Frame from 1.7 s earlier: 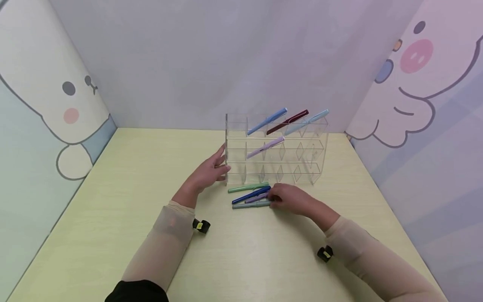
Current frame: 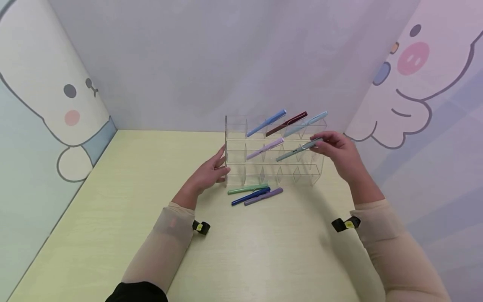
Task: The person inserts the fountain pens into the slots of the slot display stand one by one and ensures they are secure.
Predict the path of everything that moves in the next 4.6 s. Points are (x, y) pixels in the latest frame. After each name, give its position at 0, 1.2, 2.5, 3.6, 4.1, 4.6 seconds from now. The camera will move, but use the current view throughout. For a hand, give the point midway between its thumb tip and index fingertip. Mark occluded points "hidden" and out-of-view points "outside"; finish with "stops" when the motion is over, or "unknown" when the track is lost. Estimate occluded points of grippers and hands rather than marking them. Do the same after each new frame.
gray-teal fountain pen: (299, 150) (287, 148) stops
right hand: (318, 141) (304, 140) (311, 145) (278, 193) (278, 201) (279, 192)

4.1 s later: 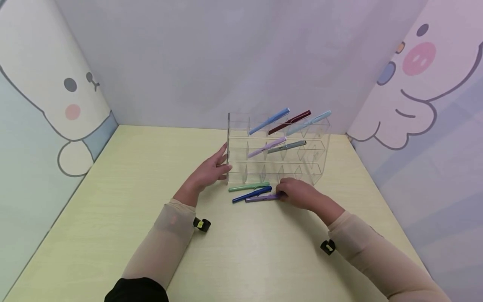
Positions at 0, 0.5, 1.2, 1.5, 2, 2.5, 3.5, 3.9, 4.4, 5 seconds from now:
purple fountain pen: (265, 198) (266, 194) (277, 181) (290, 172) (310, 154) (324, 143) (306, 148) stops
right hand: (280, 200) (280, 191) (294, 171) (310, 161) (334, 147) (349, 134) (321, 142) (329, 138) (334, 141) (301, 168)

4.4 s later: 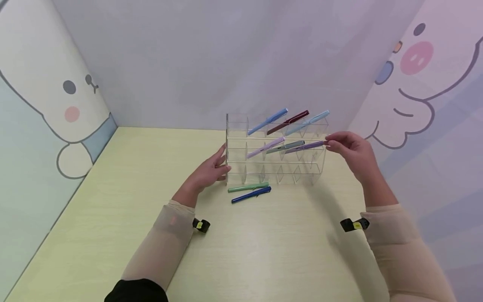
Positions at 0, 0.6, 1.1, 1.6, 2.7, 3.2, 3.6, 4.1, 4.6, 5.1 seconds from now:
dark blue fountain pen: (251, 195) (251, 195) (251, 195) (251, 195) (259, 187) (281, 163) (281, 163) (268, 169) (265, 171) (264, 171)
right hand: (332, 141) (300, 167) (273, 187) (269, 194) (273, 181) (297, 155) (297, 155) (282, 162) (278, 165) (300, 158)

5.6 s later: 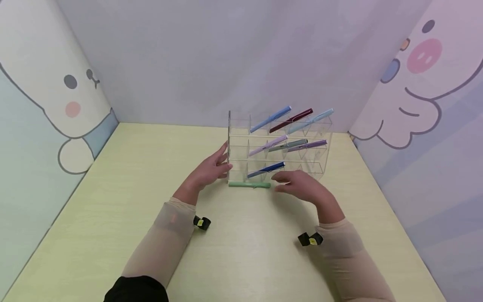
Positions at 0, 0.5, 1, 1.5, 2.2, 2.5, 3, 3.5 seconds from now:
light green fountain pen: (250, 185) (253, 185) (254, 186) (255, 190) (290, 177) (308, 161) (291, 168) (284, 171)
right hand: (274, 186) (267, 193) (273, 195) (274, 195) (303, 169) (327, 156) (306, 162) (300, 166)

